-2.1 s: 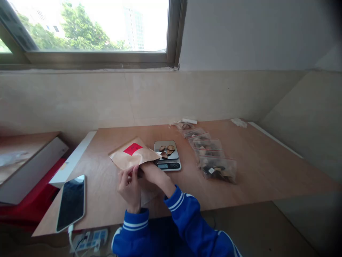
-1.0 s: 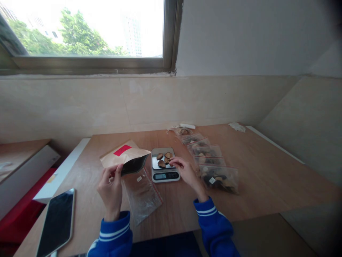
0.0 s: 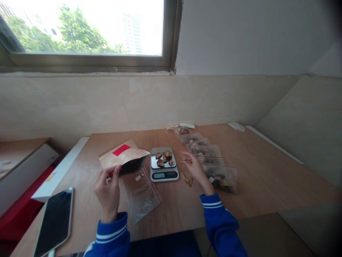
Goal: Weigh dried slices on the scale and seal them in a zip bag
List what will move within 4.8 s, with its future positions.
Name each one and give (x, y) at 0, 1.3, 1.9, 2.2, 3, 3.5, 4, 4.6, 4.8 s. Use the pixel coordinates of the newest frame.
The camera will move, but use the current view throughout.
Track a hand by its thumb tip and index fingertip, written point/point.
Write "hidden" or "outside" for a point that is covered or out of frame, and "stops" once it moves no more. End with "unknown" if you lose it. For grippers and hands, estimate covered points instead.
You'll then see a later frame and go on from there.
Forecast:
right hand: (184, 162)/(181, 153) (163, 150)/(161, 146) (173, 165)/(173, 162) (175, 162)/(174, 161) (169, 160)/(167, 156) (169, 159)/(168, 157) (170, 156)/(169, 157) (182, 171)/(182, 161) (187, 169)/(183, 165)

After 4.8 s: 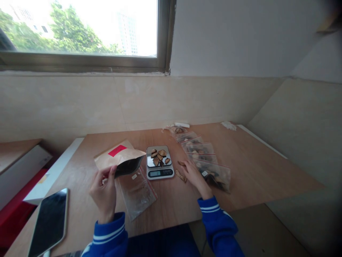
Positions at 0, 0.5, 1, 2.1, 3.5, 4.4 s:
left hand: (115, 167)/(113, 170) (109, 169)/(108, 171) (107, 169)/(106, 171) (108, 174)/(107, 176) (110, 172)/(109, 175) (111, 172)/(110, 174)
right hand: (182, 167)/(178, 163) (173, 150)/(171, 150) (178, 170)/(175, 168) (148, 164)/(147, 163) (173, 155)/(175, 154) (176, 154)/(174, 150)

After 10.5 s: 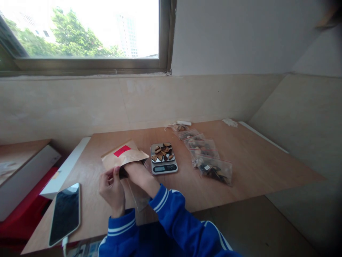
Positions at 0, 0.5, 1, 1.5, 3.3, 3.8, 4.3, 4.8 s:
left hand: (117, 167)/(116, 170) (101, 164)/(100, 168) (105, 161)/(102, 166) (105, 165)/(102, 170) (119, 175)/(119, 179) (124, 175)/(124, 179) (121, 173)/(121, 177) (123, 172)/(123, 176)

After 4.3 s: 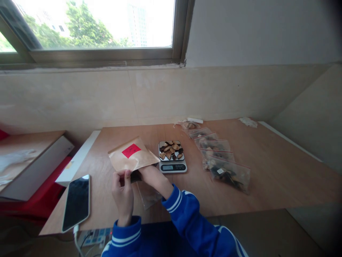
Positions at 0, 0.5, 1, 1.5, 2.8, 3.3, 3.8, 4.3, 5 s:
kraft paper pouch with red label: (133, 156) (134, 156) (136, 154) (132, 144) hidden (131, 141) stops
clear zip bag: (148, 194) (148, 194) (148, 194) (148, 194) (148, 194) (157, 181) (152, 178) (158, 175) (171, 176)
left hand: (128, 171)/(128, 174) (130, 170)/(130, 173) (131, 164)/(130, 166) (116, 132)/(115, 136) unknown
right hand: (134, 170)/(128, 160) (140, 174)/(132, 172) (163, 166)/(161, 161) (184, 149)/(185, 147) (192, 165)/(189, 166) (191, 166)/(188, 167) (191, 166)/(188, 167) (180, 171)/(175, 169) (179, 180)/(175, 180)

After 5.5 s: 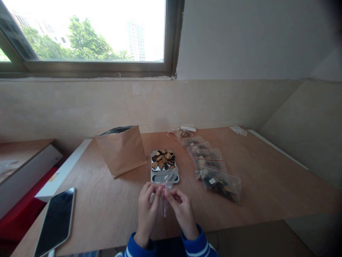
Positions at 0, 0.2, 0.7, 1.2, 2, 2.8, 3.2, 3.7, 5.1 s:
clear zip bag: (164, 190) (162, 183) (158, 174) (154, 175) (158, 183) (155, 184) (155, 181) stops
bunch of dried brown slices: (163, 159) (163, 159) (163, 159) (164, 159) (159, 162) (159, 157) (160, 158) (160, 153) (164, 158)
left hand: (159, 188)/(162, 191) (147, 177)/(149, 178) (145, 179)/(144, 179) (145, 179)/(144, 179) (147, 177)/(148, 178) (142, 179)/(144, 178) stops
right hand: (167, 192)/(166, 197) (178, 185)/(177, 193) (171, 168)/(172, 157) (168, 162)/(168, 157) (157, 160)/(157, 156) (154, 163)/(154, 155) (157, 160)/(157, 156) (160, 152)/(159, 149) (182, 168)/(177, 165)

